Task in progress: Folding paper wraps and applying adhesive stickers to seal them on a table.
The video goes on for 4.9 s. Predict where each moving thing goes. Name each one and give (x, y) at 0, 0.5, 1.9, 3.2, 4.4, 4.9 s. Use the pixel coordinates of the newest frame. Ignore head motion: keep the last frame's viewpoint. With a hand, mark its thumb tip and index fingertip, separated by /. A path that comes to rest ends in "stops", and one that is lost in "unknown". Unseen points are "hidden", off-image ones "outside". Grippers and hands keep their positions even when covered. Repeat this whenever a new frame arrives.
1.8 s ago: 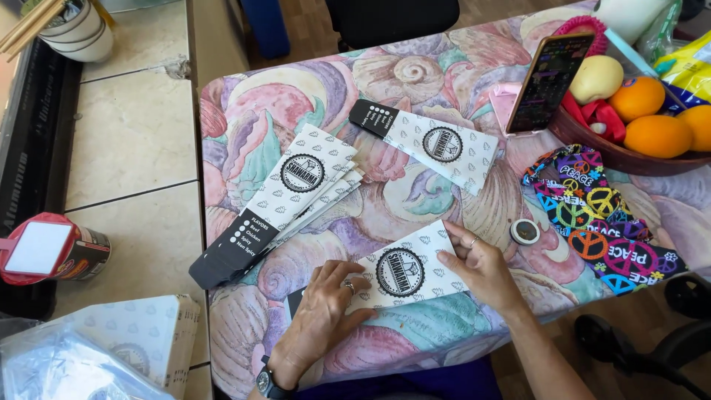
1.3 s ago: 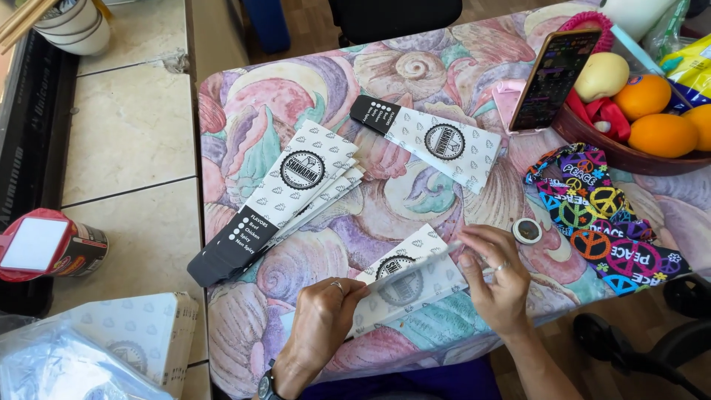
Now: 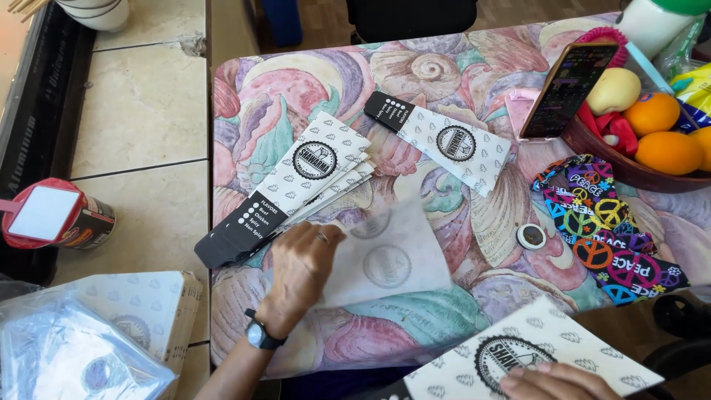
bunch of printed shawarma paper wraps: hidden (445, 345) (523, 256) stops
white and black shawarma paper wrap: (372, 261) (382, 267) (383, 258) (383, 259) (392, 259) (382, 262)
left hand: (341, 231)/(337, 239) (370, 287)/(368, 284) (383, 325)/(368, 287) (338, 304)/(339, 291) (393, 265)/(387, 235) (329, 294)/(294, 257)

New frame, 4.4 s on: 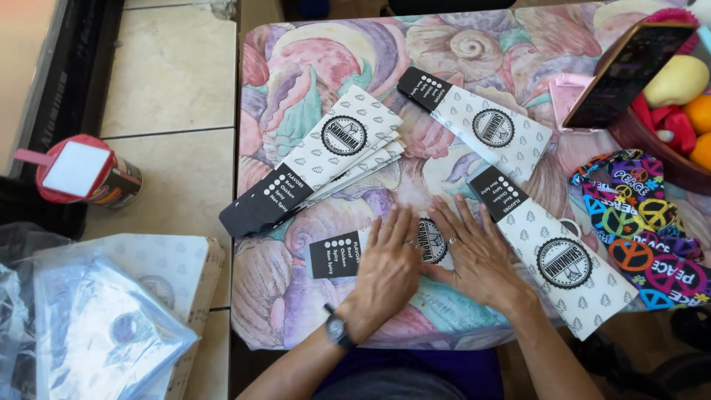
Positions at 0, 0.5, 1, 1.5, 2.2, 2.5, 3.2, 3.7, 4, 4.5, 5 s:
bunch of printed shawarma paper wraps: (552, 251) (552, 251) (552, 251) (551, 248) (471, 327) (444, 310) (423, 320) (423, 325) (423, 329) (424, 336) outside
white and black shawarma paper wrap: hidden hidden hidden hidden hidden hidden hidden hidden hidden (433, 300) (401, 233)
left hand: (415, 251)/(411, 220) (347, 274)/(315, 234) (345, 277)/(310, 234) (356, 275)/(350, 253) (434, 319)/(425, 309) (406, 303)/(398, 307) (410, 307)/(399, 305) (417, 316)/(403, 311) (411, 309)/(405, 307) (413, 312)/(408, 306) (362, 224)/(360, 226)
right hand: (418, 271)/(431, 207) (410, 281)/(439, 208) (494, 304)/(517, 275) (633, 285)/(617, 275) (521, 297)/(512, 307) (498, 284)/(476, 293) (442, 300)/(442, 293) (430, 303)/(435, 287) (431, 301)/(440, 289) (454, 307)/(456, 315) outside/(491, 389)

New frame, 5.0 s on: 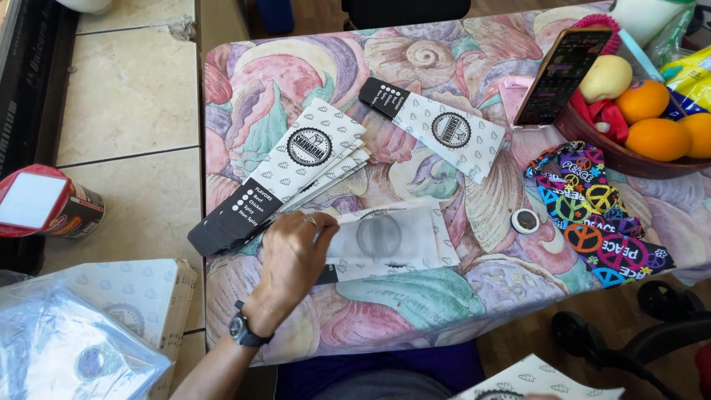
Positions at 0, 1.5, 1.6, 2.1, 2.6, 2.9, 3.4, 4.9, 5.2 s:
bunch of printed shawarma paper wraps: (528, 384) (421, 336) (423, 336) (420, 333) (417, 305) (414, 315) (410, 314) (448, 323) (429, 297)
white and black shawarma paper wrap: hidden (395, 267) (383, 247) (376, 235) (373, 237) (373, 237) (373, 237) hidden hidden
white and black shawarma paper wrap: hidden hidden hidden hidden hidden hidden hidden (370, 231) (378, 203)
left hand: (333, 230)/(331, 232) (352, 266)/(352, 263) (338, 239)/(335, 238) (357, 264)/(351, 253) (401, 350)/(390, 343) (399, 351)/(394, 352) (401, 341)/(390, 338) (370, 271)/(352, 269) (399, 311)/(375, 332)
right hand: outside/(468, 376) (434, 349)/(437, 347) (444, 372)/(438, 356) (451, 358)/(453, 369) (432, 335)/(437, 341) (425, 344)/(434, 336) (417, 334)/(425, 322) (454, 337)/(457, 343) (435, 301)/(435, 312)

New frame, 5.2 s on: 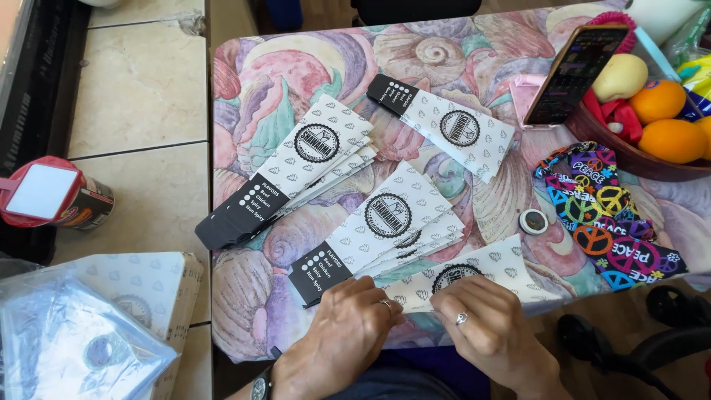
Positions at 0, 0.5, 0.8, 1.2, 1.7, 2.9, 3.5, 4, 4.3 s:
bunch of printed shawarma paper wraps: (433, 294) (418, 301) (425, 311) (434, 335) (426, 333) (429, 302) (454, 327) (429, 316) (421, 319)
white and black shawarma paper wrap: hidden hidden hidden (391, 236) (389, 235) (418, 209) stops
left hand: (403, 308)/(378, 328) (409, 325)/(398, 321) (395, 300)/(384, 298) (325, 215)/(329, 226) (382, 284)/(368, 270) (415, 339)/(397, 333) (340, 233)/(335, 236) (373, 282)/(364, 276) (414, 337)/(406, 333)
right hand: (439, 299)/(439, 309) (425, 311)/(432, 307) (433, 326)/(444, 327) (458, 392)/(464, 386) (433, 344)/(448, 353) (426, 322)/(432, 322) (473, 357)/(466, 358) (441, 323)/(443, 331) (442, 320)/(437, 329)

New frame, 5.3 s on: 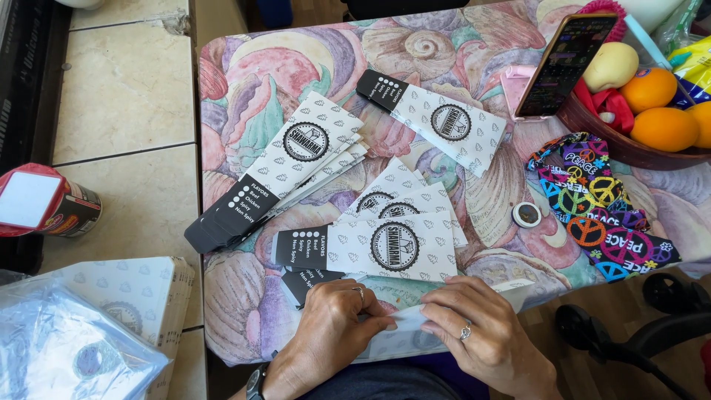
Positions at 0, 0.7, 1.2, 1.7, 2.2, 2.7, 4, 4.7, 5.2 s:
bunch of printed shawarma paper wraps: (409, 328) (429, 343) (430, 346) (411, 335) (414, 327) (419, 322) (374, 246) (388, 252) (399, 247)
white and black shawarma paper wrap: hidden (396, 276) (365, 213) (363, 214) (363, 214) (363, 214) hidden hidden hidden
left hand: (393, 322)/(387, 316) (344, 260)/(345, 259) (348, 250)/(336, 250) (402, 330)/(396, 329) (401, 326)/(385, 316) (335, 238)/(336, 232) (361, 307)/(353, 201) (351, 285)/(362, 214) (350, 282)/(358, 215)
right hand: (422, 320)/(425, 312) (452, 369)/(451, 368) (458, 363)/(470, 363) (429, 329)/(436, 318) (425, 332)/(439, 311) (457, 360)/(474, 359) (380, 281)/(355, 194) (417, 294)/(369, 216) (419, 282)/(371, 217)

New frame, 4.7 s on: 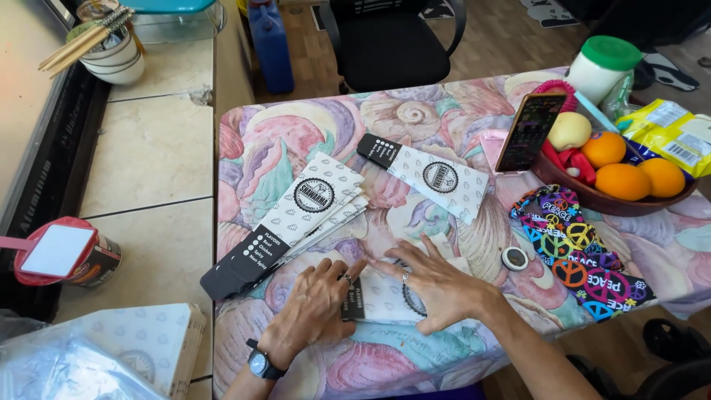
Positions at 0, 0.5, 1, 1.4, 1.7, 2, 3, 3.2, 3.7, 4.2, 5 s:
bunch of printed shawarma paper wraps: (391, 293) (401, 289) (400, 291) (396, 282) (411, 272) (411, 276) (403, 286) stops
bunch of printed shawarma paper wraps: (294, 214) (294, 214) (294, 214) (294, 214) (294, 214) (294, 214) (294, 214) (294, 214) (311, 218) (415, 321) (405, 332)
left hand: (356, 329)/(365, 260) (355, 327)/(361, 261) (360, 325)/(353, 273) (366, 320)/(364, 281) (363, 312)/(365, 284) (364, 317)/(364, 282) (355, 315)/(338, 274) (323, 265)/(308, 240) (262, 249)/(283, 250) (388, 360)/(381, 316) (377, 350)/(376, 352)
right hand: (420, 336)/(371, 262) (421, 325)/(374, 262) (406, 326)/(378, 262) (405, 313)/(394, 277) (368, 373)/(367, 329) (418, 343)/(423, 305) (440, 281)/(445, 245) (449, 280)/(459, 243) (462, 283)/(465, 254) (481, 307)/(484, 293) (483, 321)/(479, 304)

